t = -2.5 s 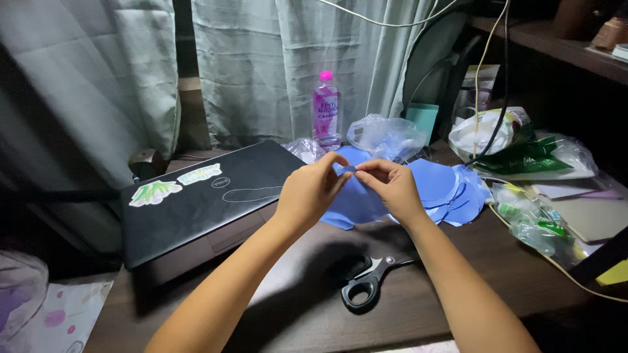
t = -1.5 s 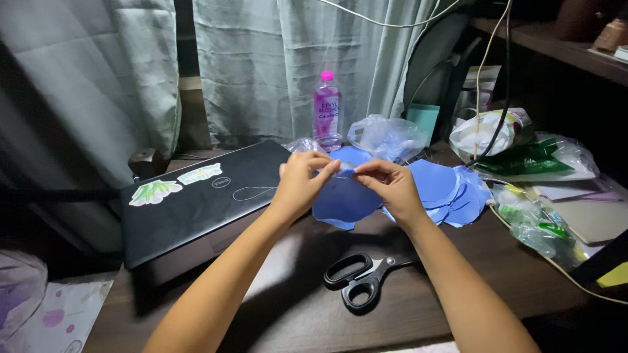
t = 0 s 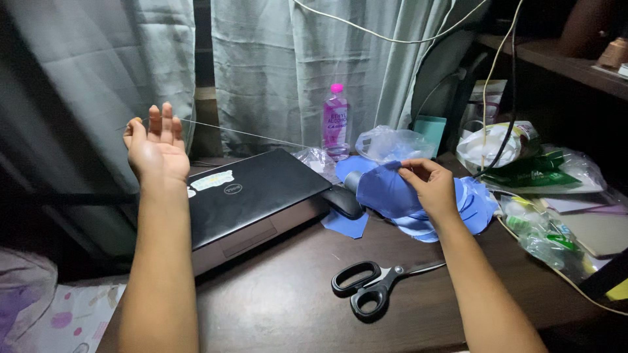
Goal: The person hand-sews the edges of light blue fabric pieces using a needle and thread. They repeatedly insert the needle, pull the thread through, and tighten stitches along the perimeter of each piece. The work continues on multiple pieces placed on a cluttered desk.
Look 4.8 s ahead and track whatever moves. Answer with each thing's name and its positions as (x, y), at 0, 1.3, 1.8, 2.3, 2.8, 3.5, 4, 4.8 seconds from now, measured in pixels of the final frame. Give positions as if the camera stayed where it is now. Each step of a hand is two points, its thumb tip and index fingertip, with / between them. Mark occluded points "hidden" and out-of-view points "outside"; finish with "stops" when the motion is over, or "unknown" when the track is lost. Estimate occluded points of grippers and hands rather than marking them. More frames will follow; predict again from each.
light blue round fabric piece: (389, 191) (401, 191) (409, 192) (419, 191) (425, 190) (431, 193) (432, 193) (441, 192)
sewing needle with thread: (135, 124) (95, 129) (62, 134) (42, 143) (39, 145) (32, 150) (25, 148) (31, 143)
left hand: (131, 122)/(139, 120) (97, 126)/(100, 122) (54, 136)/(61, 123) (36, 145)/(42, 136) (34, 148)/(42, 137) (26, 155)/(33, 143) (18, 149)/(23, 138) (38, 145)/(48, 137)
right hand: (401, 172)/(401, 164) (422, 170)/(422, 165) (428, 169)/(429, 165) (438, 169)/(440, 166) (449, 170)/(451, 168) (458, 173)/(461, 170) (459, 173)/(460, 170) (468, 172)/(470, 171)

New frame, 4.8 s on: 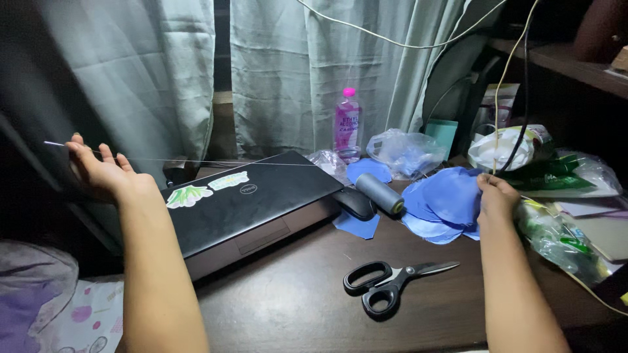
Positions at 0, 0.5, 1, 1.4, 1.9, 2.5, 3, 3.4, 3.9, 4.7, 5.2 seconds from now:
light blue round fabric piece: (451, 196) (427, 193) (398, 205) (381, 212) (381, 211) (379, 213) (377, 219) (377, 219) (374, 220) (382, 211) (373, 215)
sewing needle with thread: (61, 144) (113, 115) (343, 152) (370, 178) (372, 180) (370, 180) (371, 182) (371, 181) (369, 174) (375, 183) (295, 128)
left hand: (68, 147)/(76, 139) (115, 117)/(121, 108) (332, 155)/(345, 151) (373, 183)/(367, 189) (376, 186)/(368, 188) (373, 186)/(363, 187) (372, 186)/(363, 190) (371, 187)/(360, 192) (371, 182)/(369, 169) (371, 192)/(372, 186) (296, 127)/(299, 128)
right hand: (478, 176)/(480, 175) (437, 168)/(436, 163) (396, 183)/(395, 180) (389, 187)/(388, 182) (386, 189)/(385, 177) (386, 189)/(385, 177) (385, 190)/(385, 175) (383, 190)/(384, 175) (383, 189)/(385, 174) (380, 193)/(378, 176) (383, 197)/(383, 191)

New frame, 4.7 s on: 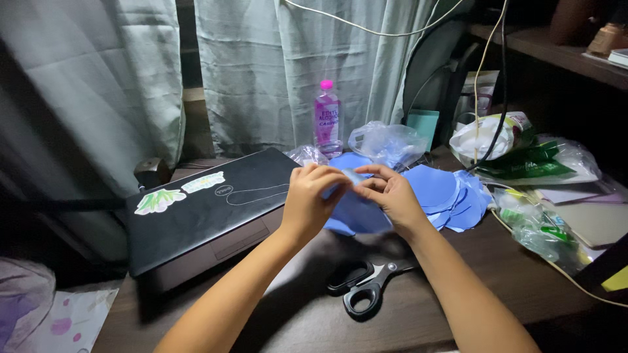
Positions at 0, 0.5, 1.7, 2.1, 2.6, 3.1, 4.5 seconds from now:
light blue round fabric piece: (359, 208) (352, 211) (395, 195) (402, 193) (414, 194) (432, 185) (398, 186)
sewing needle with thread: (350, 180) (263, 125) (119, 92) (113, 84) (119, 90) (112, 99) (87, 83)
left hand: (346, 189)/(347, 183) (263, 124)/(268, 124) (121, 99)/(128, 95) (109, 88)/(119, 88) (122, 91)/(123, 95) (113, 103)/(115, 108) (79, 75)/(96, 75)
right hand: (357, 190)/(355, 172) (361, 193)/(361, 186) (410, 171)/(409, 168) (417, 169)/(416, 166) (430, 171)/(434, 168) (463, 163)/(467, 161) (419, 160)/(417, 154)

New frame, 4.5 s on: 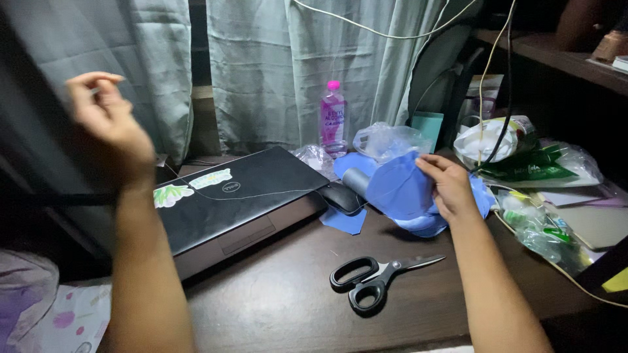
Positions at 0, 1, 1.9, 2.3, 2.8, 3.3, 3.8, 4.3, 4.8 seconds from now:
light blue round fabric piece: (400, 188) (367, 202) (366, 205) (361, 214) (360, 211) (352, 206) (359, 206) (378, 200) (387, 196)
sewing needle with thread: (106, 84) (357, 176) (356, 176) (355, 179) (360, 181) (349, 182) (315, 154) (232, 121) (177, 120)
left hand: (99, 76)/(114, 77) (351, 183)/(347, 179) (350, 186)/(347, 182) (352, 187)/(346, 184) (359, 184)/(363, 175) (348, 184)/(348, 191) (309, 146)/(315, 154) (223, 115)/(235, 121) (166, 116)/(177, 119)
right hand: (421, 163)/(419, 158) (375, 182)/(374, 175) (373, 183)/(373, 177) (364, 191)/(363, 183) (367, 187)/(366, 180) (362, 193)/(360, 188) (371, 188)/(367, 181) (389, 176)/(387, 172) (400, 173)/(400, 171)

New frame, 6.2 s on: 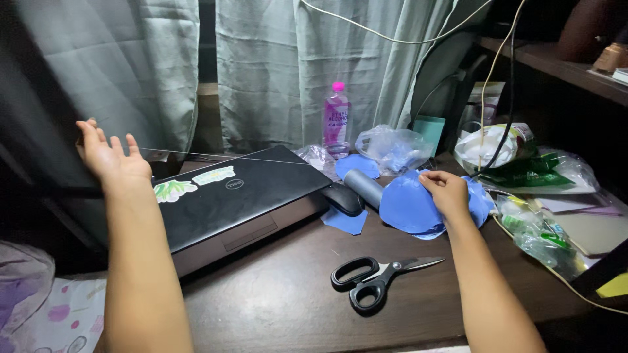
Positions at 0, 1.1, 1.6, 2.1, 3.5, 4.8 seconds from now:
light blue round fabric piece: (409, 203) (427, 197) (410, 199) (375, 204) (372, 216) (377, 221)
sewing needle with thread: (88, 124) (75, 131) (112, 101) (339, 159) (364, 179) (364, 176)
left hand: (79, 123)/(89, 121) (52, 133)/(61, 131) (105, 99)/(114, 102) (333, 159)/(342, 161) (365, 183)/(358, 190) (364, 181)/(366, 173)
right hand: (421, 179)/(422, 176) (451, 176)/(452, 175) (425, 173)/(422, 168) (389, 181)/(385, 177) (379, 185)/(372, 185) (373, 190)/(367, 188)

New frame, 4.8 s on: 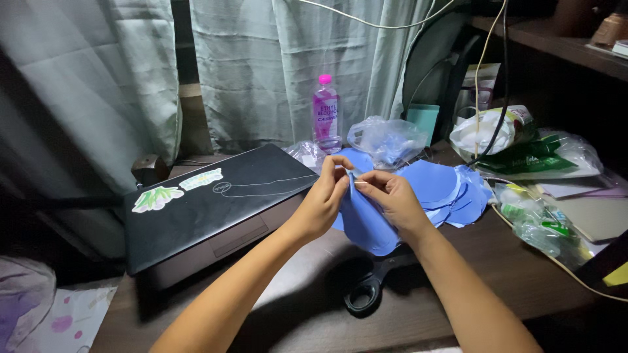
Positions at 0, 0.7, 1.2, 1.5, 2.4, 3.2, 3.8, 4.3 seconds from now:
light blue round fabric piece: (366, 218) (359, 210) (355, 211) (371, 197) (404, 184) (420, 183) (424, 182) (393, 188)
sewing needle with thread: (349, 172) (358, 175) (336, 156) (227, 106) (38, 100) outside outside (174, 107)
left hand: (350, 177)/(351, 169) (354, 184)/(353, 176) (338, 158)/(338, 155) (225, 106)/(238, 106) (40, 101)/(49, 98) outside outside (193, 94)/(195, 86)
right hand: (360, 185)/(354, 184) (366, 181)/(357, 181) (362, 187)/(360, 187) (381, 176)/(379, 178) (430, 164)/(428, 163) (446, 163)/(445, 163) (451, 161)/(451, 159) (405, 164)/(400, 164)

